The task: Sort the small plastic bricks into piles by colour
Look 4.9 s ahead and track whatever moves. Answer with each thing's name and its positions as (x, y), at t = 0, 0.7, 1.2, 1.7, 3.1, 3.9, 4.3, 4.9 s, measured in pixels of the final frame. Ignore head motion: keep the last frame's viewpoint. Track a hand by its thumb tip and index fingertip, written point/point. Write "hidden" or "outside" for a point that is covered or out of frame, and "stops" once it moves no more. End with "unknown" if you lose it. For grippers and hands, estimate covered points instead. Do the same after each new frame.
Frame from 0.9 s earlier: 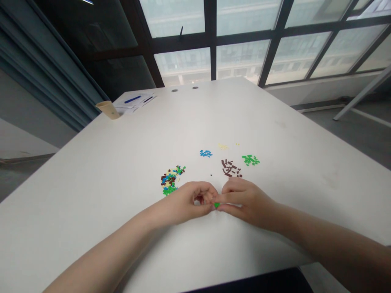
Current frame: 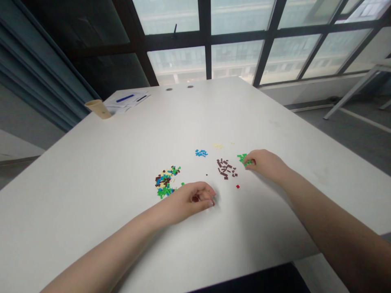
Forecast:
green brick: (183, 184) (183, 184) (205, 188) (215, 200) hidden hidden hidden hidden
green brick: hidden hidden hidden hidden hidden hidden (215, 203) (249, 158)
left hand: (214, 203)/(216, 200) (179, 186)/(179, 184) (204, 190)/(204, 191) (215, 204)/(217, 203) (173, 186)/(175, 189) (193, 184)/(194, 187) (214, 204)/(208, 198) (213, 196)/(205, 192)
right hand: (246, 166)/(245, 165) (239, 272)/(246, 264) (218, 213)/(220, 211) (221, 200)/(222, 202) (232, 225)/(236, 230) (227, 210)/(223, 211) (221, 204)/(216, 201) (250, 159)/(248, 161)

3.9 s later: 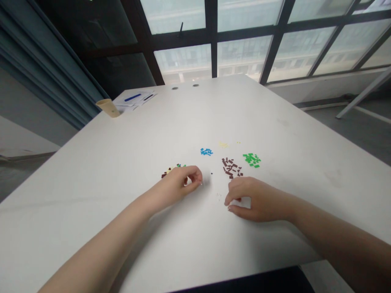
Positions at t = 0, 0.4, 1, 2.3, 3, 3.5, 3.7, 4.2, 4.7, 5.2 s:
green brick: hidden (220, 201) (255, 158) hidden hidden hidden hidden hidden hidden hidden
blue brick: (182, 196) (182, 196) (182, 196) (182, 196) (182, 196) (182, 196) (182, 196) (182, 196) (182, 196) (210, 207)
left hand: (198, 182)/(200, 184) (219, 202)/(213, 196) (218, 194)/(210, 190) (173, 187)/(178, 187) (203, 197)/(204, 202) (212, 201)/(215, 202) (213, 202)/(217, 204) (217, 200)/(219, 203) (178, 195)/(181, 193) (209, 209)/(207, 208)
right hand: (232, 208)/(228, 209) (227, 203)/(221, 200) (256, 158)/(254, 160) (267, 263)/(253, 260) (228, 209)/(226, 210) (226, 201)/(224, 200) (226, 202)/(225, 202) (229, 208)/(230, 209) (236, 222)/(239, 224) (227, 210)/(229, 209)

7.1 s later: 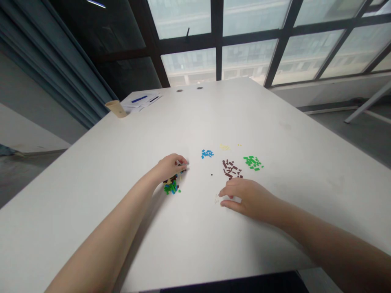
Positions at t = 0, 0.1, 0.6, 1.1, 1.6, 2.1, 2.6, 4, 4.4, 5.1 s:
brown brick: hidden hidden hidden hidden hidden hidden hidden (214, 194) (218, 198) (234, 170)
left hand: (186, 166)/(186, 165) (187, 166)/(186, 165) (199, 170)/(198, 171) (220, 193)/(218, 191) (220, 190)/(213, 183) (236, 247)/(232, 245) (224, 223)/(219, 224) (214, 195)/(217, 196) stops
right hand: (223, 203)/(221, 201) (224, 200)/(222, 199) (234, 174)/(231, 175) (224, 193)/(221, 191) (224, 192)/(222, 193) (264, 156)/(265, 158) (266, 154)/(263, 157) (223, 195)/(219, 196) (223, 197)/(220, 200) (236, 169)/(235, 174)

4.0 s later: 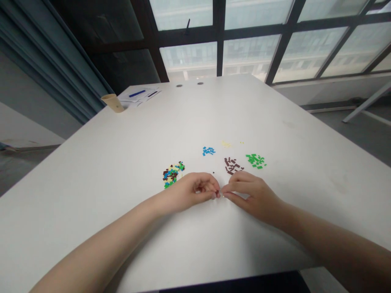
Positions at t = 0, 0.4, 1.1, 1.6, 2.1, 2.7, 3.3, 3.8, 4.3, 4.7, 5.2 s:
brown brick: (217, 193) (220, 197) (236, 168) hidden hidden hidden hidden hidden hidden hidden hidden
brown brick: hidden hidden hidden hidden hidden hidden (217, 187) (221, 189) (233, 170) (242, 163) hidden
left hand: (217, 194)/(220, 194) (219, 196)/(217, 192) (218, 194)/(219, 192) (174, 166)/(177, 167) (180, 167)/(183, 168) (180, 166)/(183, 166) (212, 189)/(217, 188) (220, 194)/(217, 192) (213, 189)/(216, 187) (202, 181)/(207, 183) (215, 187)/(215, 183)
right hand: (227, 194)/(222, 195) (226, 195)/(223, 199) (239, 167)/(237, 172) (243, 205)/(244, 211) (239, 223)/(241, 228) (238, 222)/(242, 227) (231, 193)/(231, 198) (224, 192)/(219, 191) (237, 171)/(232, 171) (246, 163)/(242, 165) (238, 177)/(233, 173)

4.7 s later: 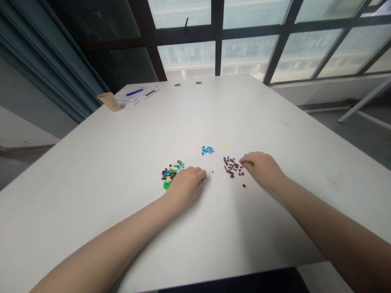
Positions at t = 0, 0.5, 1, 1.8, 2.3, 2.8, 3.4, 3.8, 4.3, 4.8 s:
green brick: (214, 184) (215, 182) (221, 190) (249, 163) hidden hidden hidden hidden hidden hidden
left hand: (201, 180)/(206, 182) (214, 186)/(214, 182) (221, 191)/(212, 187) (219, 189)/(217, 183) (181, 158)/(182, 158) (181, 167)/(183, 168) (183, 168)/(187, 168) (182, 167)/(185, 169) (204, 171)/(206, 170) (217, 181)/(213, 180)
right hand: (245, 162)/(240, 164) (237, 175)/(231, 172) (223, 192)/(220, 192) (254, 163)/(248, 164) (250, 165)/(247, 167) (246, 164)/(244, 167) (236, 179)/(233, 182) (236, 179)/(232, 183) (231, 180)/(227, 180) (221, 181)/(218, 182)

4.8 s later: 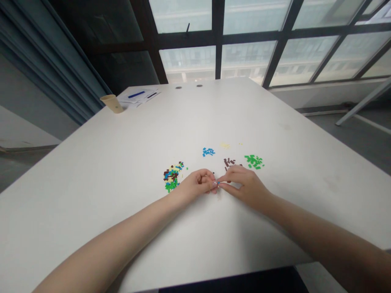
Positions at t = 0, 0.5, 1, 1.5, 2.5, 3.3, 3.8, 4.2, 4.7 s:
small blue brick: (217, 184) (214, 154) hidden hidden hidden hidden hidden hidden hidden
pale yellow brick: hidden hidden hidden hidden hidden hidden (215, 180) (228, 153) (229, 147)
left hand: (219, 182)/(215, 181) (183, 168)/(188, 169) (203, 174)/(205, 174) (212, 178)/(211, 173) (174, 167)/(178, 167) (174, 165)/(177, 165) (213, 181)/(213, 181) (190, 170)/(189, 167) (170, 166)/(171, 163)
right hand: (222, 182)/(219, 183) (215, 154)/(218, 156) (216, 173)/(214, 171) (219, 180)/(215, 180) (267, 150)/(261, 151) (257, 153)/(253, 155) (219, 181)/(216, 181) (231, 155)/(229, 156) (232, 147)/(230, 146)

